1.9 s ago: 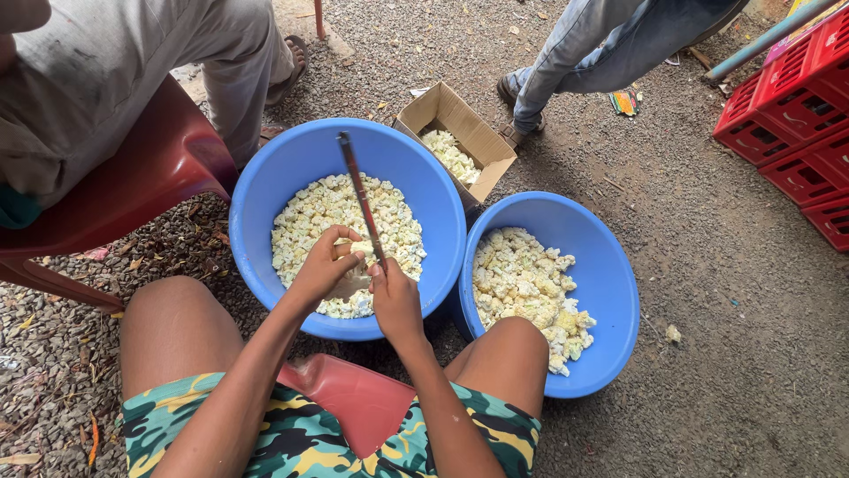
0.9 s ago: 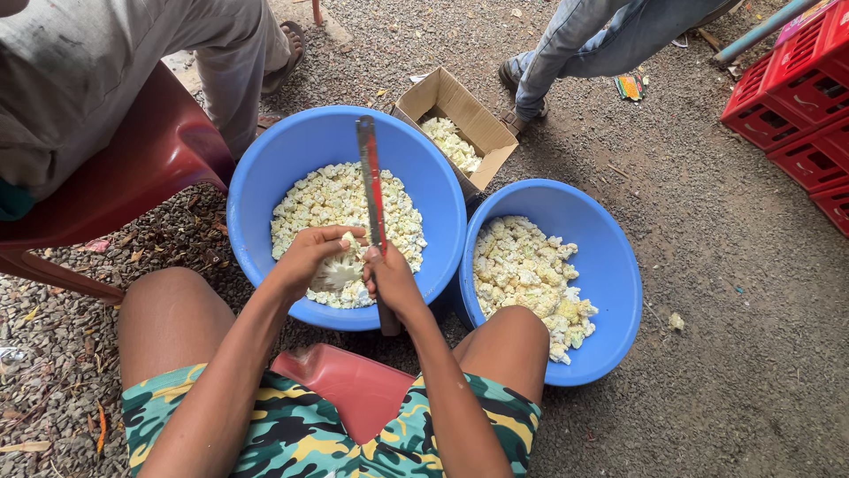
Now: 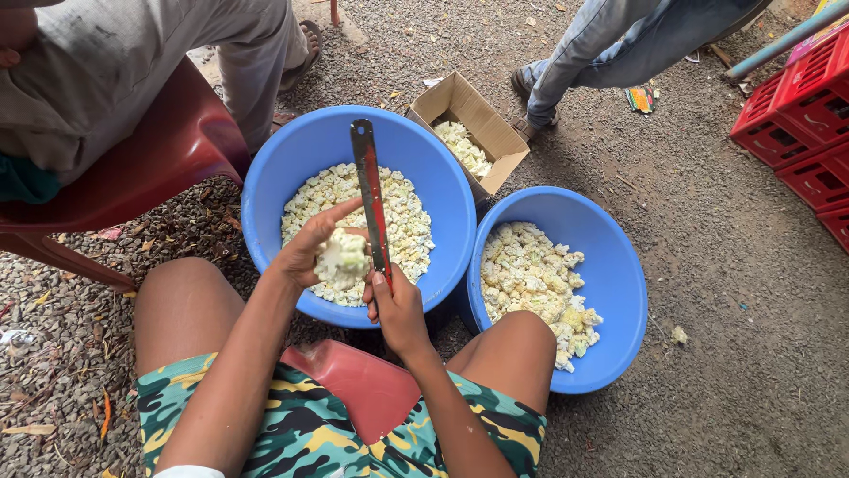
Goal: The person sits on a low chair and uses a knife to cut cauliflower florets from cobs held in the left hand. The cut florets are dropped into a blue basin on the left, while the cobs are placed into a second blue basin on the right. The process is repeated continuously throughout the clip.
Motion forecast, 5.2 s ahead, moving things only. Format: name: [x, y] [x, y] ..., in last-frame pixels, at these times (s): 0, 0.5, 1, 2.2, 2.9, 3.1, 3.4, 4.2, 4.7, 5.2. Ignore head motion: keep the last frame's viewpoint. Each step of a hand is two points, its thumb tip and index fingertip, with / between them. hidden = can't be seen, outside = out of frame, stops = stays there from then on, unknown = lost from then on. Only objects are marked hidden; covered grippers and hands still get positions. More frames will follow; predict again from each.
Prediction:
long knife with red-streaked blade: [377, 231] [329, 236] [375, 227] [325, 231] [392, 229] [395, 231] [389, 215] [353, 218] [365, 220] [387, 222]
cauliflower cob: [342, 259] [326, 275] [338, 258] [325, 243] [346, 257] [342, 262] [354, 277] [342, 274] [334, 280] [352, 280]
left hand: [329, 221]/[365, 198] [349, 258]/[362, 197] [345, 228]/[346, 201] [269, 195]/[336, 212] [336, 211]/[356, 237] [346, 220]/[361, 237] [368, 248]/[380, 245] [362, 246]/[367, 244] [361, 247]/[371, 246] [371, 241]/[368, 231]
right hand: [376, 274]/[366, 279] [352, 293]/[358, 293] [371, 270]/[370, 268] [355, 279]/[358, 278] [370, 262]/[368, 253] [378, 257]/[370, 255] [377, 248]/[378, 252] [379, 265]/[381, 267] [375, 262]/[371, 270] [389, 259]/[385, 267]

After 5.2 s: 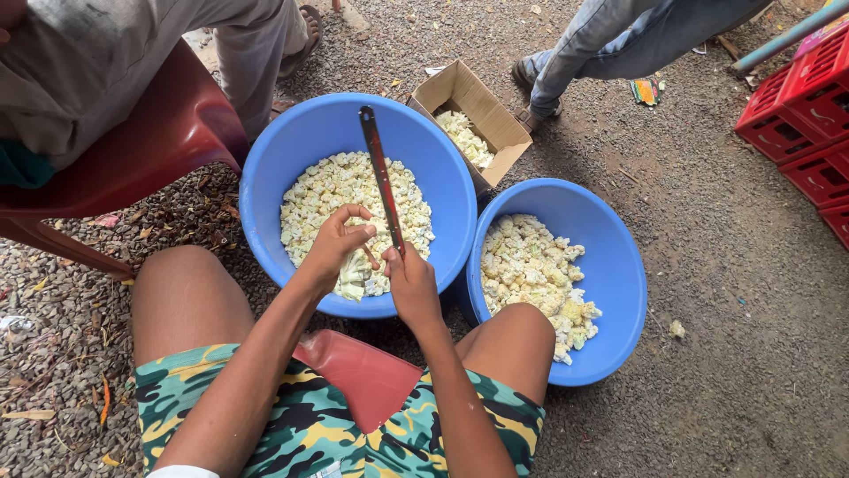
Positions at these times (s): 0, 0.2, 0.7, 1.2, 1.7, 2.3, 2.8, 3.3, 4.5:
long knife with red-streaked blade: [390, 210] [383, 208] [375, 210] [388, 229] [359, 214] [403, 219] [417, 210] [356, 215] [407, 205]
cauliflower cob: [354, 268] [355, 270] [345, 271] [355, 236] [343, 226] [350, 234] [360, 253] [352, 254] [365, 249]
left hand: [374, 229]/[371, 219] [374, 232]/[375, 218] [371, 235]/[382, 237] [340, 204]/[361, 208] [337, 207]/[359, 192] [339, 209]/[360, 209] [374, 239]/[384, 231] [367, 242]/[371, 239] [374, 243]/[376, 222]
right hand: [392, 247]/[387, 256] [384, 248]/[382, 253] [378, 248]/[374, 256] [368, 253]/[369, 249] [372, 257]/[363, 263] [374, 244]/[380, 229] [395, 236]/[394, 234] [382, 261]/[386, 260] [383, 239]/[386, 231]

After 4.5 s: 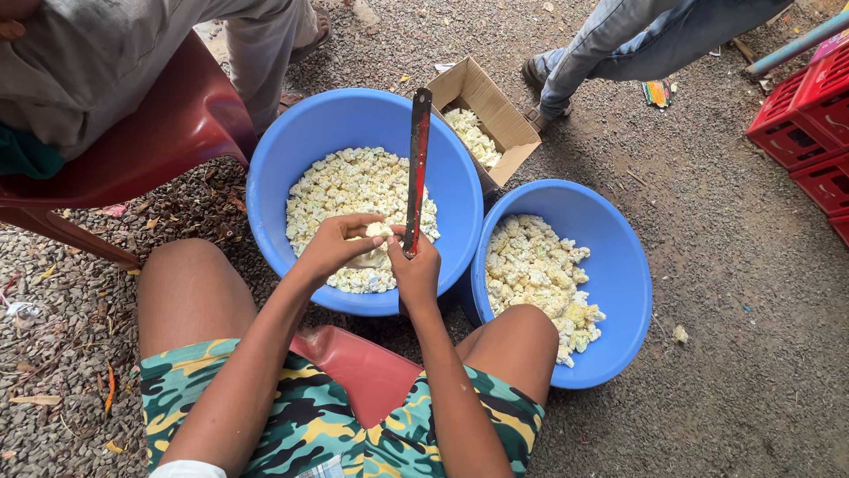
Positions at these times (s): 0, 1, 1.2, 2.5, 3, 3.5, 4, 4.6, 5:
long knife with red-streaked blade: [414, 204] [353, 205] [354, 206] [394, 224] [391, 231] [373, 233] [385, 226] [413, 227] [421, 251]
cauliflower cob: [370, 248] [350, 244] [350, 243] [351, 239] [357, 225] [344, 216] [370, 212] [393, 219] [419, 232]
left hand: [380, 242]/[382, 221] [360, 229]/[367, 226] [359, 228]/[364, 226] [353, 208]/[375, 207] [347, 203]/[348, 168] [323, 186]/[348, 167] [345, 183]/[362, 166] [398, 174]/[410, 201] [417, 188]/[427, 220]
right hand: [389, 238]/[392, 230] [376, 250]/[379, 250] [377, 250]/[380, 251] [384, 240]/[377, 246] [385, 246]/[375, 249] [370, 260]/[362, 266] [374, 247]/[366, 262] [425, 227]/[399, 276] [449, 240]/[409, 283]

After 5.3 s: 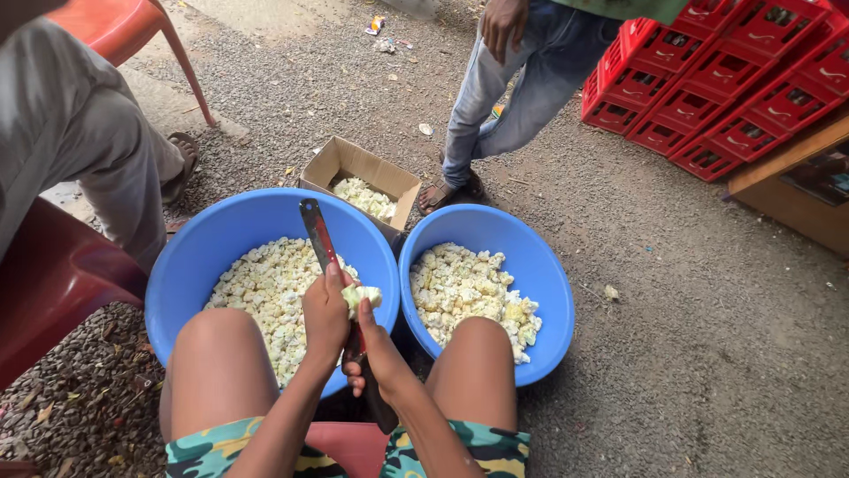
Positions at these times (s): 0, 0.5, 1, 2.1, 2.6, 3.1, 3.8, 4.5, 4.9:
long knife with red-streaked blade: [348, 316] [442, 183] [367, 276] [315, 274] [315, 276] [313, 276] [322, 289] [339, 286] [335, 288]
cauliflower cob: [350, 300] [307, 316] [324, 306] [306, 305] [304, 303] [303, 302] [309, 301] stops
cut cauliflower stalk piece: [369, 296] [404, 171] hidden hidden hidden hidden hidden hidden hidden
left hand: [330, 270]/[348, 291] [290, 285]/[317, 284] [314, 294]/[327, 273] [311, 292]/[314, 288] [310, 291]/[312, 290] [311, 291]/[315, 295] [309, 292]/[314, 301] [309, 291]/[316, 283] [302, 302]/[293, 271]
right hand: [367, 303]/[349, 353] [417, 204]/[446, 200] [338, 307]/[343, 291] [332, 310]/[332, 315] [330, 312]/[332, 318] [324, 312]/[328, 319] [324, 313]/[322, 326] [334, 298]/[331, 311] [319, 315]/[321, 302]

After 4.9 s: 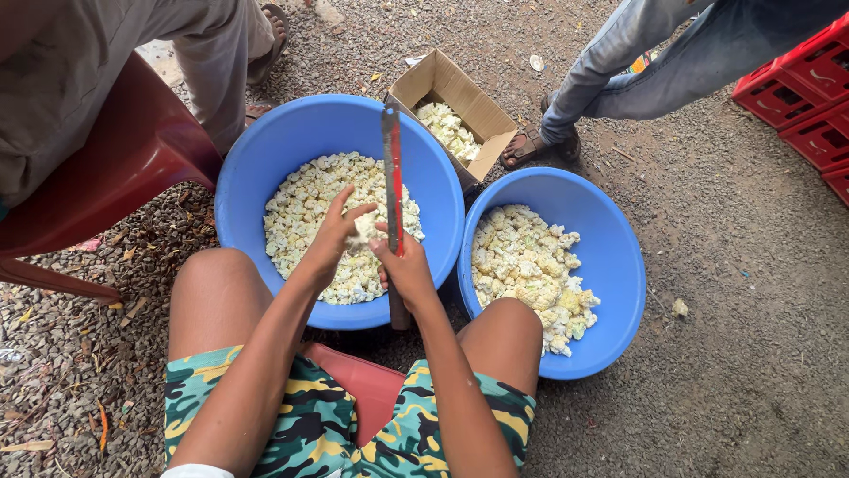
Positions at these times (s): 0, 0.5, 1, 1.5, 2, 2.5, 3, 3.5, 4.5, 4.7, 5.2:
long knife with red-streaked blade: [395, 220] [390, 208] [395, 204] [367, 207] [356, 217] [349, 208] [386, 199] [368, 214] [366, 200] [375, 211] [384, 219]
cauliflower cob: [367, 226] [368, 236] [369, 230] [358, 230] [352, 228] [354, 223] [351, 220] [360, 222] [363, 221] stops
left hand: [358, 224]/[356, 187] [365, 256]/[367, 208] [366, 241]/[366, 203] [364, 239]/[360, 220] [361, 233]/[367, 218] [362, 229]/[366, 215] [356, 222]/[359, 207] [366, 228]/[369, 206] [371, 231]/[369, 191] [369, 234]/[364, 184] [366, 231]/[371, 200]
right hand: [373, 244]/[376, 229] [377, 247]/[380, 222] [376, 244]/[383, 219] [381, 247]/[381, 249] [380, 259]/[379, 260] [379, 252]/[380, 251] [388, 240]/[384, 248] [379, 249]/[380, 251] [376, 249]/[376, 254] [372, 244]/[370, 255] [376, 241]/[368, 255]

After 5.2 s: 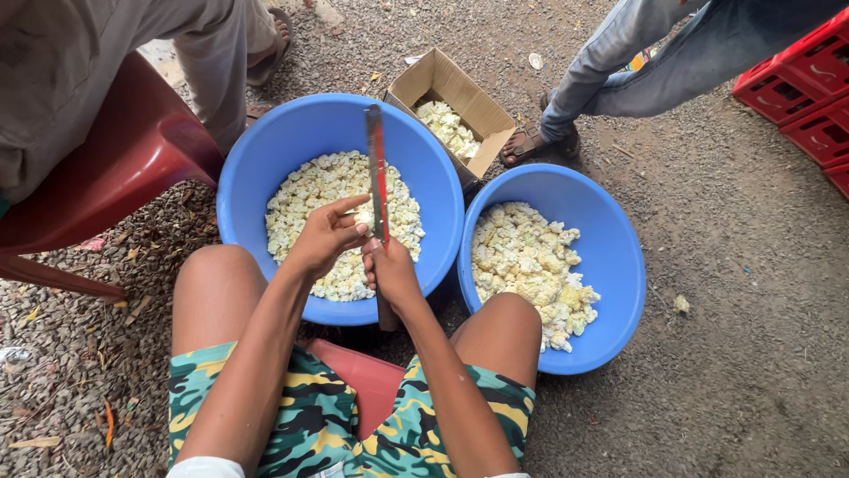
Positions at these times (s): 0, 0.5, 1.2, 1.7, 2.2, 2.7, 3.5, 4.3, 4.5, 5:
long knife with red-streaked blade: [381, 218] [368, 201] [343, 218] [365, 218] [383, 214] [375, 210] [377, 226] [395, 224] [420, 228] [577, 330]
cauliflower cob: [363, 216] [360, 224] [352, 232] [354, 229] [360, 224] [361, 223] [363, 228] hidden hidden hidden
left hand: [363, 229]/[368, 198] [356, 228]/[363, 208] [351, 239]/[363, 223] [354, 231]/[366, 212] [364, 229]/[360, 188] [364, 222]/[343, 179] [364, 231]/[353, 178] [347, 243]/[346, 226] [378, 262]/[380, 252] [501, 319]/[514, 295]
right hand: [372, 239]/[365, 253] [377, 241]/[373, 250] [371, 257]/[372, 257] [361, 246]/[357, 257] [375, 242]/[369, 250] [371, 240]/[366, 251] [371, 246]/[367, 262] [389, 253]/[381, 259] [410, 257]/[408, 264] [568, 317]/[567, 316]

